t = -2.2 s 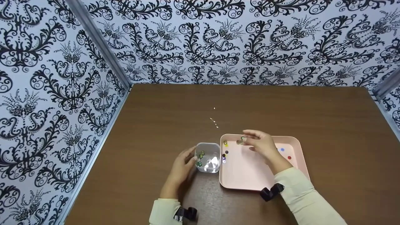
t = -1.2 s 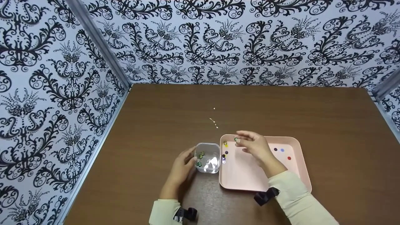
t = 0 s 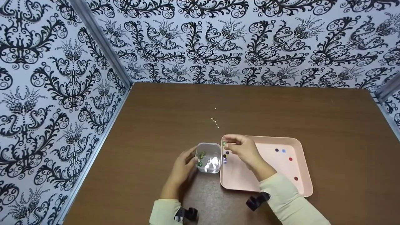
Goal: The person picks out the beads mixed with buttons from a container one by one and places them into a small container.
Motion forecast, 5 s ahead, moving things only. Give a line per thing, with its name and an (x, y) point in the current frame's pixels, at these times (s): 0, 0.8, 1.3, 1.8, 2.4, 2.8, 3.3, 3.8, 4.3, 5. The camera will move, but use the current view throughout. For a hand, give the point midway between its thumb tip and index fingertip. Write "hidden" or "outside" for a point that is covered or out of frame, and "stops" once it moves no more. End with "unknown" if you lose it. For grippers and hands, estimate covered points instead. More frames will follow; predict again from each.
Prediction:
green glass bead: (224, 144) (216, 146) (213, 148) (211, 150) (209, 152) (208, 152) (207, 154) (201, 161) stops
right hand: (226, 143) (217, 146) (213, 148) (211, 150) (209, 152) (208, 154) (208, 154) (206, 153) (209, 150) (214, 148)

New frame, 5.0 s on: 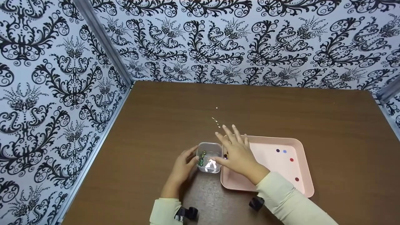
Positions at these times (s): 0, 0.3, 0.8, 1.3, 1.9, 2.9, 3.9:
right hand: (215, 148) (219, 146) (224, 144) (230, 143) (235, 142) (240, 143) (243, 141)

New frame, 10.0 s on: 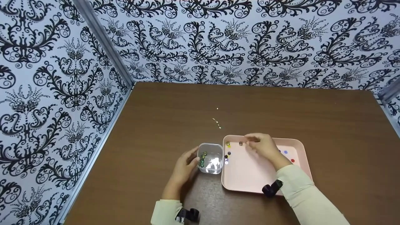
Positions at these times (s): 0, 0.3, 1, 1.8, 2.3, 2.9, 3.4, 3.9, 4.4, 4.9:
amber-green glass bead: (248, 142) (247, 142) (247, 142) (242, 142) (238, 144) (232, 144) (228, 145) (225, 146) (221, 148) (217, 150)
right hand: (247, 141) (247, 141) (247, 141) (244, 142) (239, 143) (233, 145) (229, 146) (225, 147) (220, 149) (216, 151)

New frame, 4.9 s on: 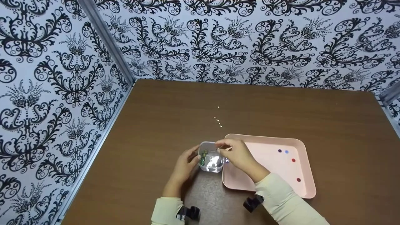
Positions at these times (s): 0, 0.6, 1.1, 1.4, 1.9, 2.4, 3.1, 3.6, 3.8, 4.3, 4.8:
amber-green glass bead: (219, 149) (215, 150) (213, 151) (212, 152) (211, 153) hidden hidden hidden hidden hidden hidden
right hand: (217, 149) (214, 150) (212, 152) (211, 153) (211, 154) (211, 153) (213, 149) (217, 146) (218, 145) (224, 143) (228, 141)

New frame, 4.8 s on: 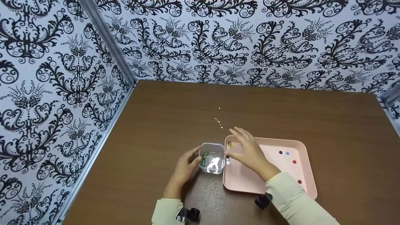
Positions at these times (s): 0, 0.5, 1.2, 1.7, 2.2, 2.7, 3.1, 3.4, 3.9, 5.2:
right hand: (229, 142) (232, 142) (237, 140) (240, 138) (241, 140) (240, 141) (240, 143) (240, 144) stops

